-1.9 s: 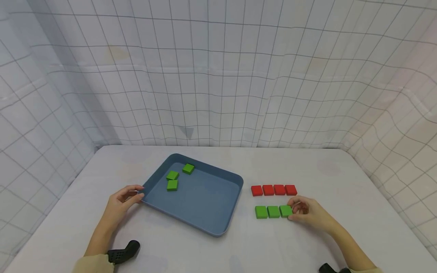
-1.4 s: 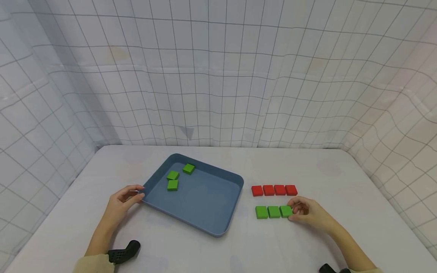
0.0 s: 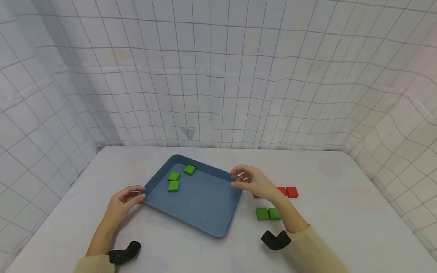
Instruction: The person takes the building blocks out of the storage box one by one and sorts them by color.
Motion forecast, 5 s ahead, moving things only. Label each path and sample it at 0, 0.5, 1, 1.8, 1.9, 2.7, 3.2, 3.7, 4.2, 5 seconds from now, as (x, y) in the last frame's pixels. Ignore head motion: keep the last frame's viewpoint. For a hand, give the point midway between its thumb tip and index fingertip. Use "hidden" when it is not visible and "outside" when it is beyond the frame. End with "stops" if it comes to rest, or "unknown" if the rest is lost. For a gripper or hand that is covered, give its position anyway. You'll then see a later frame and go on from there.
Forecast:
green square block: (173, 186) (173, 186) (173, 186) (173, 186) (173, 186) (173, 186) (173, 186) (174, 185) (173, 184) (178, 174)
right hand: (225, 180) (204, 174) (188, 172) (172, 178) (172, 178) (171, 184) (170, 186) (170, 186) (170, 184) (175, 175)

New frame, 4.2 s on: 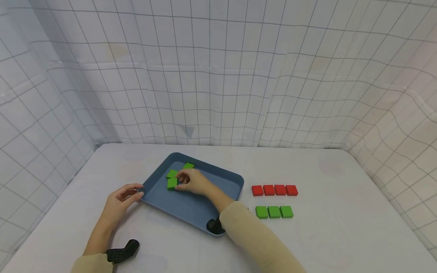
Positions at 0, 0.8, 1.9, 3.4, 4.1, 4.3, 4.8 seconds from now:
green square block: (172, 183) (176, 173) (206, 179) (270, 193) (294, 202) (297, 205) (299, 211)
right hand: (169, 183) (173, 174) (204, 180) (267, 195) (292, 204) (295, 206) (296, 211)

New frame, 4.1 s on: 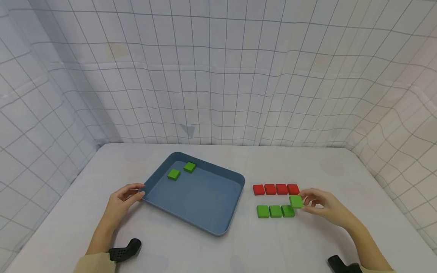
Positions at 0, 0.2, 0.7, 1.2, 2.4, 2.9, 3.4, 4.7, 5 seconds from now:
green square block: (296, 202) (299, 204) (301, 210) stops
right hand: (294, 203) (297, 205) (298, 210) (297, 211) (295, 201) (264, 177) (227, 163) (175, 161) (171, 165)

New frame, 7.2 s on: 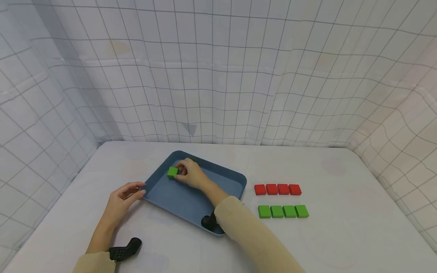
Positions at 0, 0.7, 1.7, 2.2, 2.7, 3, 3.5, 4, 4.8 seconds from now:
green square block: (173, 172) (179, 160) (199, 160) (216, 167) (236, 174) (246, 180) (264, 188) (286, 193) (316, 207)
right hand: (169, 172) (176, 161) (195, 162) (212, 169) (232, 176) (242, 182) (260, 191) (282, 195) (312, 207)

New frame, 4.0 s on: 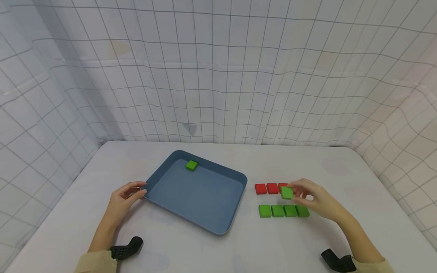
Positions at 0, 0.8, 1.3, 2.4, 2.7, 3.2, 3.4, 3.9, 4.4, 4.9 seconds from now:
green square block: (287, 193) (317, 206) (315, 210) stops
right hand: (283, 195) (313, 207) (311, 210) (305, 199) (284, 186) (254, 170) (240, 166) (215, 155) (196, 153) (185, 156)

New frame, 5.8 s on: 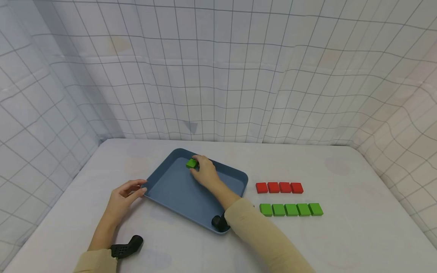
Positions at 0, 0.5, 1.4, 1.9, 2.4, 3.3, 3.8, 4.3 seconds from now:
green square block: (192, 163) (190, 165) (189, 166) (189, 166) (187, 169) (185, 168) (183, 161) (190, 159)

